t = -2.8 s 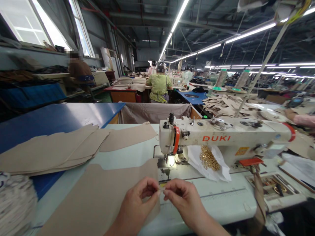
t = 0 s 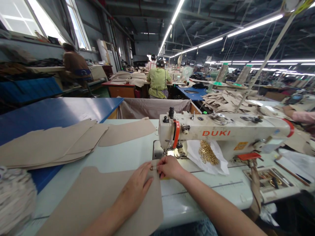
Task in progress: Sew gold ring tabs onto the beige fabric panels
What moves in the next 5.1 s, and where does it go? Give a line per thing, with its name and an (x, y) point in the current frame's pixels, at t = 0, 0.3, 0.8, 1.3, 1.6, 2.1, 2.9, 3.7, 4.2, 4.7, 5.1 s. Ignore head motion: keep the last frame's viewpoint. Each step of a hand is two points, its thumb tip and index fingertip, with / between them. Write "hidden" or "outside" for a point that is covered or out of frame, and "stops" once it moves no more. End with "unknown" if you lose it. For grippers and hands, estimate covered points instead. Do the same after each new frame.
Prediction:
beige fabric panel: (104, 200) (106, 199) (107, 199) (109, 196) (110, 195) (111, 193) stops
left hand: (151, 176)/(153, 165) (154, 167)/(157, 173) (155, 167)/(157, 172) (155, 167)/(158, 171) (156, 167)/(158, 171) (155, 166)/(158, 171) (156, 166)/(158, 171) (158, 166)/(160, 171) (158, 165)/(160, 170) (157, 166)/(159, 170) (155, 168)/(160, 168)
right hand: (159, 171)/(158, 171) (159, 170)/(158, 171) (160, 167)/(159, 172) (165, 183)/(161, 180) (163, 182)/(160, 177) (161, 175)/(159, 173) (159, 184)/(160, 184) (158, 184)/(159, 186) (158, 184)/(160, 184) (158, 178)/(158, 177) (158, 178)/(159, 179)

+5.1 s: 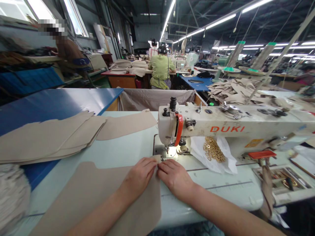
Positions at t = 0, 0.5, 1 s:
beige fabric panel: (101, 195) (111, 187) (122, 172)
left hand: (155, 165)/(160, 166) (162, 163)/(166, 164) (166, 155)/(170, 155)
right hand: (157, 176)/(159, 177) (163, 173)/(164, 172) (168, 162)/(168, 162)

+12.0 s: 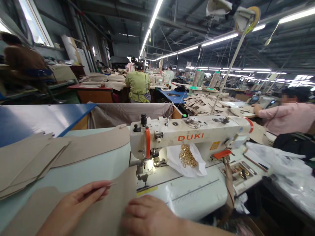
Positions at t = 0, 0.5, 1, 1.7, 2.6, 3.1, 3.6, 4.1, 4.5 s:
beige fabric panel: (86, 213) (91, 204) (84, 210) outside stops
small beige fabric strip: (110, 186) (114, 179) (115, 187) (122, 210) (122, 217) (115, 221) (113, 224) (119, 228) (123, 224)
gold ring: hidden hidden (180, 163) (136, 205) (126, 218) (116, 221) (120, 221) (121, 224) (120, 225)
left hand: (107, 190)/(106, 187) (110, 184)/(109, 180) (111, 188)/(112, 188) (119, 212)/(120, 206) (119, 220)/(117, 219) (116, 220)/(114, 221) (120, 220)/(121, 216) (114, 233)/(116, 233) (119, 230)/(114, 232)
right hand: (137, 226)/(131, 216) (186, 166)/(185, 172) (180, 165)/(177, 166) (136, 206)/(135, 204) (125, 221)/(128, 217) (118, 223)/(121, 218) (117, 221)/(122, 217) outside/(121, 229) (128, 224)/(128, 230)

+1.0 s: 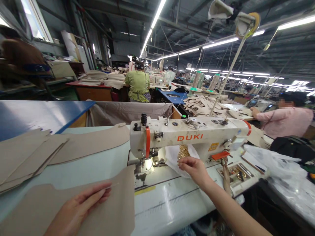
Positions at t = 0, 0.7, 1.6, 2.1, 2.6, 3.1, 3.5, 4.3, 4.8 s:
beige fabric panel: (81, 208) outside stops
small beige fabric strip: (113, 186) (120, 209) (120, 215) (113, 219) (111, 223) (117, 227) (121, 222) (128, 216) (129, 213)
gold ring: (179, 163) (135, 204) (125, 216) (114, 219) (118, 219) (119, 222) (118, 223) (125, 216) (126, 213)
left hand: (109, 186)/(110, 187) (118, 211)/(119, 205) (117, 219)/(115, 217) (115, 218)/(112, 219) (119, 218)/(119, 215) (112, 232)/(113, 232) (117, 229)/(112, 231) (125, 219)/(123, 218) (125, 217)/(121, 218)
right hand: (179, 165)/(176, 166) (135, 205)/(134, 202) (123, 219)/(126, 216) (116, 221)/(120, 216) (115, 219)/(121, 216) outside/(118, 228) (127, 222)/(126, 229) (130, 217)/(132, 222) (132, 214)/(130, 219)

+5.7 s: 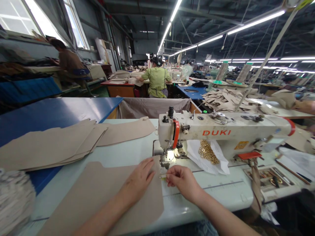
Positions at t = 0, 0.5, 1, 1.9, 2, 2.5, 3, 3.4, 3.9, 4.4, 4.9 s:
beige fabric panel: (104, 195) (103, 204) (105, 202) (108, 198) (108, 197) stops
small beige fabric strip: (164, 176) (155, 168) (157, 165) hidden hidden hidden hidden hidden hidden hidden hidden
gold ring: (160, 176) (151, 169) hidden hidden hidden hidden hidden hidden hidden hidden hidden
left hand: (154, 171)/(157, 163) (151, 174)/(154, 166) (155, 168)/(157, 174) (155, 167)/(157, 172) (155, 167)/(157, 172) (154, 167)/(157, 171) (155, 167)/(157, 172) (155, 167)/(157, 171) stops
right hand: (165, 175)/(166, 178) (159, 170)/(157, 171) (159, 169)/(157, 172) (163, 186)/(160, 182) (160, 185)/(160, 182) (159, 180)/(157, 178) (159, 181)/(156, 181) (157, 184)/(155, 183) (158, 183)/(155, 182) (158, 183)/(156, 182) (158, 182)/(156, 180)

